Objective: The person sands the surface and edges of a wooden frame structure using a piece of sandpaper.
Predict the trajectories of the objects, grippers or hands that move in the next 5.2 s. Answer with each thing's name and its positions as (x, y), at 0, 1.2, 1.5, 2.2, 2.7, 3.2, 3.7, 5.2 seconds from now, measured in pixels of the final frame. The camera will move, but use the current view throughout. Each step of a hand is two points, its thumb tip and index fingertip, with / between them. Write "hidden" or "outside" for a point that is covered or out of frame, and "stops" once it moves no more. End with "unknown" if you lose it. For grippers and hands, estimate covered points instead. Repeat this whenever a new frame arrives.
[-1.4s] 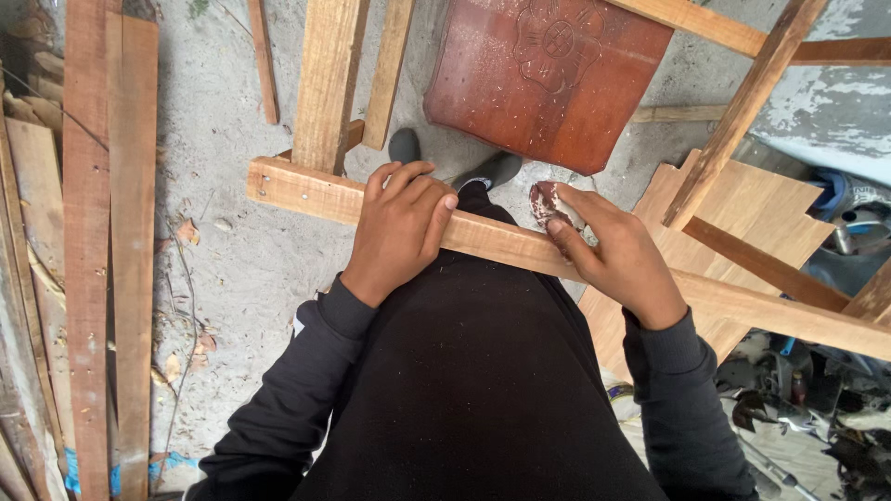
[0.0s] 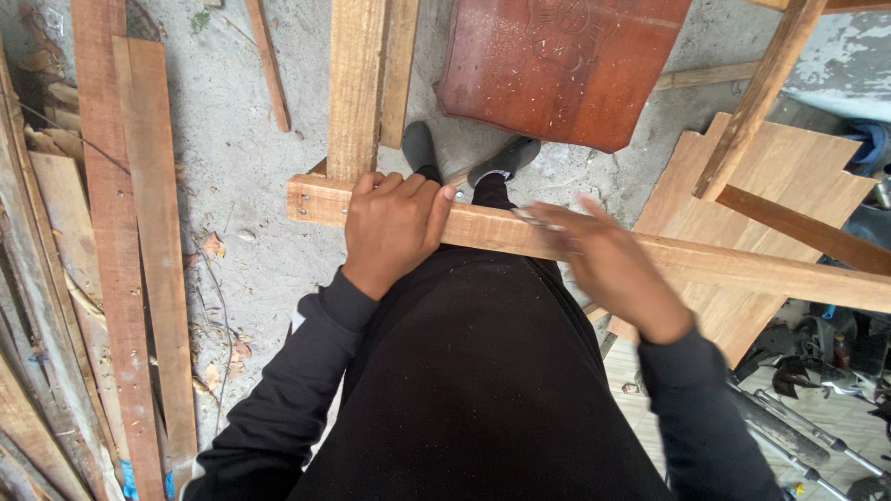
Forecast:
worn reddish-brown sandpaper piece: (535, 217) (516, 209) (434, 195) (427, 183) hidden hidden hidden hidden
left hand: (452, 185)/(429, 208) (398, 170)/(409, 182) (364, 171)/(375, 179) (349, 157)/(365, 173) (357, 155)/(370, 168) (363, 153)/(373, 167) (368, 155)/(379, 170) (467, 153)/(466, 168)
right hand: (552, 236)/(529, 212) (500, 220)/(496, 212) (437, 216)/(434, 185) (424, 189)/(420, 179) (438, 207)/(445, 186) (443, 192)/(443, 178) (449, 191)/(444, 177) (634, 223)/(608, 227)

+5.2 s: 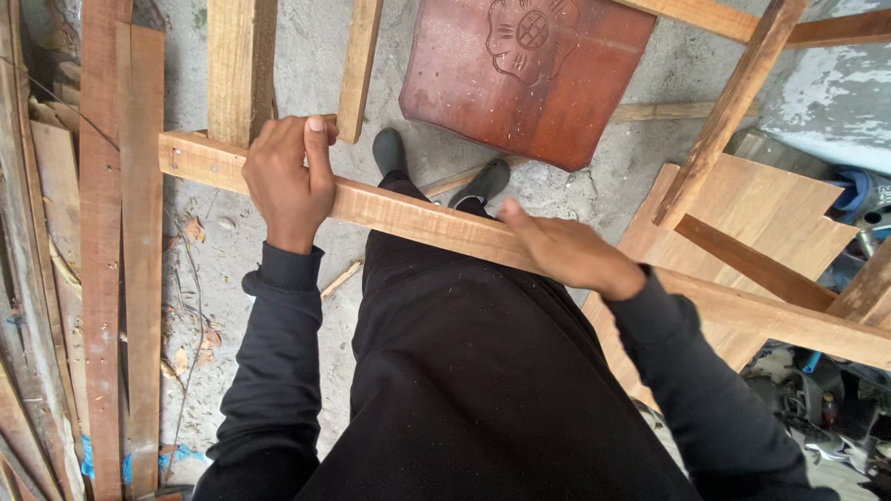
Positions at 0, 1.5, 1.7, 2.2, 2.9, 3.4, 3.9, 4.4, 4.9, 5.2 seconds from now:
left hand: (314, 116)/(329, 137) (191, 89)/(226, 117) (184, 89)/(224, 115) (193, 89)/(228, 120) (499, 219)/(486, 211) (527, 196)/(492, 227) (525, 195)/(491, 229) (522, 198)/(482, 236) (679, 245)/(643, 248) (611, 212)/(587, 217)
right hand: (511, 215)/(510, 225) (210, 217)/(266, 142) (236, 230)/(300, 157) (356, 231)/(414, 194) (598, 233)/(607, 275) (703, 259)/(719, 319) (665, 262)/(642, 248) (641, 244)/(637, 289) (778, 278)/(779, 328) (777, 302)/(767, 321)

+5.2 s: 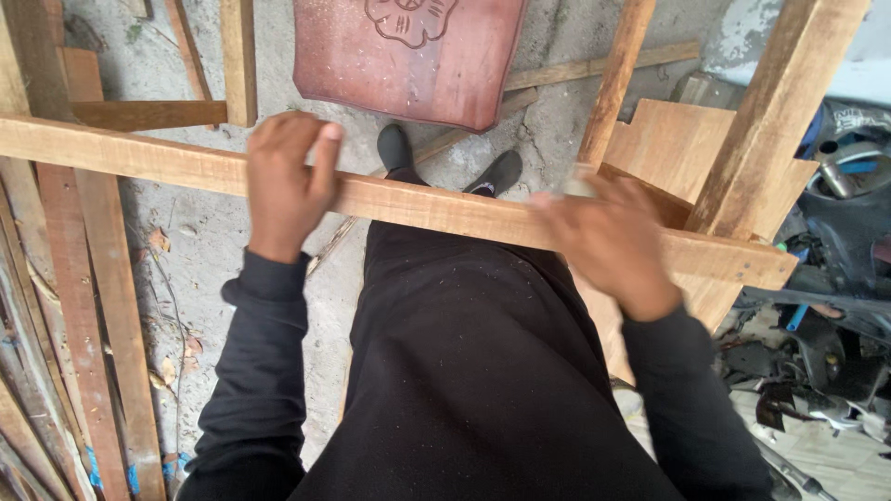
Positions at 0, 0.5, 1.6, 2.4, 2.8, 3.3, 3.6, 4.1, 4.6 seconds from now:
worn reddish-brown sandpaper piece: (582, 181) (504, 176) (561, 180) (584, 214) (594, 202) (534, 193) (311, 159) hidden hidden
left hand: (334, 124)/(329, 137) (130, 82)/(157, 96) (208, 95)/(230, 109) (282, 111)/(290, 121) (175, 94)/(194, 105) (176, 107)/(187, 111) (175, 109)/(184, 111) (148, 108)/(166, 113) outside
right hand: (530, 204)/(564, 237) (405, 172)/(455, 228) (542, 220)/(549, 187) (560, 254)/(590, 240) (535, 214)/(548, 206) (521, 193)/(536, 193) (298, 157)/(326, 176) (275, 165)/(296, 163) (130, 133)/(177, 145)

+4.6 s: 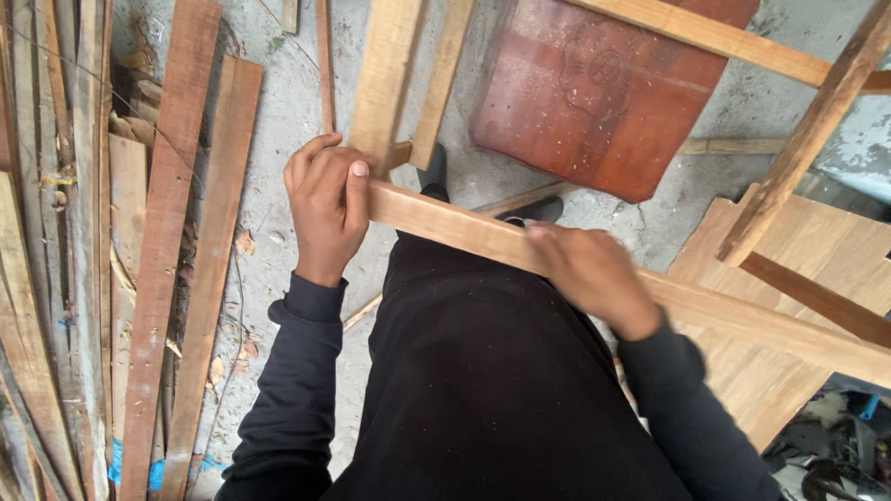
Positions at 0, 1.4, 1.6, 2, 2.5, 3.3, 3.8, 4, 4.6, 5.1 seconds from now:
worn reddish-brown sandpaper piece: hidden (399, 157) (383, 153) (397, 170) (361, 154) (413, 176) (466, 192) (374, 162) (408, 173) (402, 158)
left hand: (363, 158)/(370, 163) (336, 114)/(346, 125) (336, 112)/(348, 127) (336, 114)/(350, 129) (334, 112)/(350, 128) (312, 107)/(342, 110) (316, 109)/(343, 110) (317, 111)/(345, 113) stops
right hand: (535, 231)/(531, 233) (383, 176)/(385, 166) (376, 168)/(375, 165) (387, 165)/(398, 166) (362, 165)/(361, 151) (410, 190)/(411, 188) (467, 201)/(461, 196) (370, 166)/(371, 159) (409, 182)/(412, 183) (401, 166)/(396, 165)

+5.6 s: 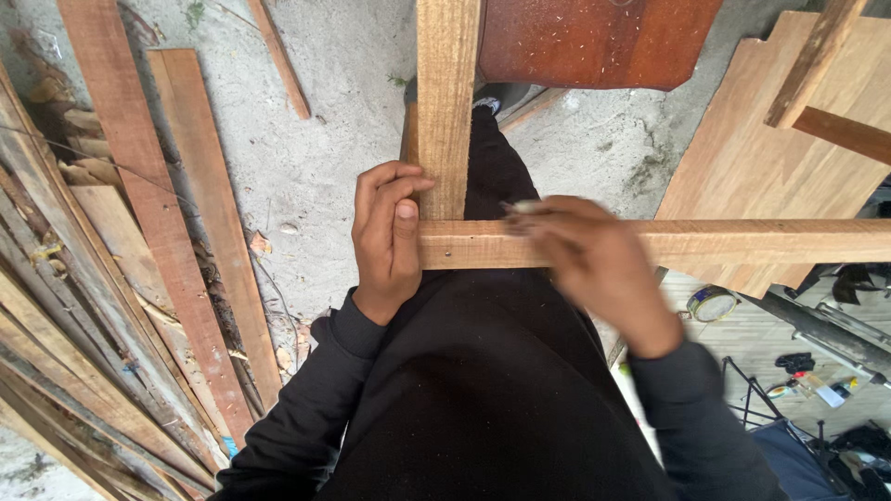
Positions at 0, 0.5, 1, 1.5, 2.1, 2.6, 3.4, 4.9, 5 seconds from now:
worn reddish-brown sandpaper piece: (521, 214) (605, 217) (699, 217) (829, 212) (818, 215) (859, 215) (807, 228) outside outside
left hand: (406, 200)/(426, 183) (512, 249)/(503, 221) (605, 265)/(585, 216) (664, 262)/(644, 210) (701, 235)/(666, 230) (707, 239)/(666, 235) (706, 243)/(680, 229) outside outside
right hand: (535, 242)/(516, 229) (598, 220)/(584, 214) (696, 229)/(678, 224) (837, 219)/(820, 210) (820, 223)/(798, 221) (869, 221)/(855, 212) (829, 243)/(817, 232) outside outside

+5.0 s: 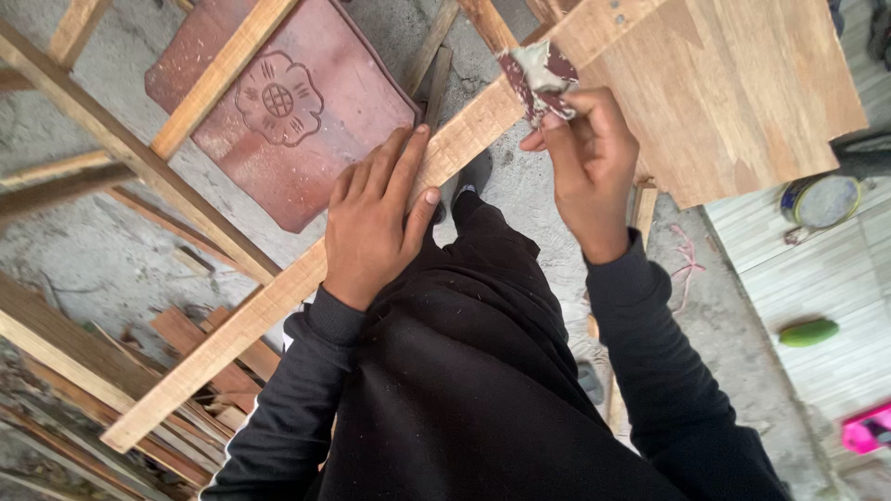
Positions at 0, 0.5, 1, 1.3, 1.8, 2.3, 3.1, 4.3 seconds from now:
worn reddish-brown sandpaper piece: (539, 79) (552, 103) (534, 84) (529, 68) (552, 107) (524, 115) (503, 77) (507, 140)
left hand: (430, 195)/(415, 136) (443, 189)/(423, 133) (443, 186)/(424, 130) (443, 186)/(421, 129) (441, 185)/(421, 128) (442, 189)/(421, 129) (444, 185)/(424, 128) (415, 177)/(412, 130)
right hand: (546, 115)/(548, 113) (574, 102)/(562, 90) (586, 85)/(549, 54) (572, 104)/(542, 68) (556, 93)/(549, 74) (559, 89)/(515, 76) (540, 86)/(512, 54) (511, 113)/(504, 115)

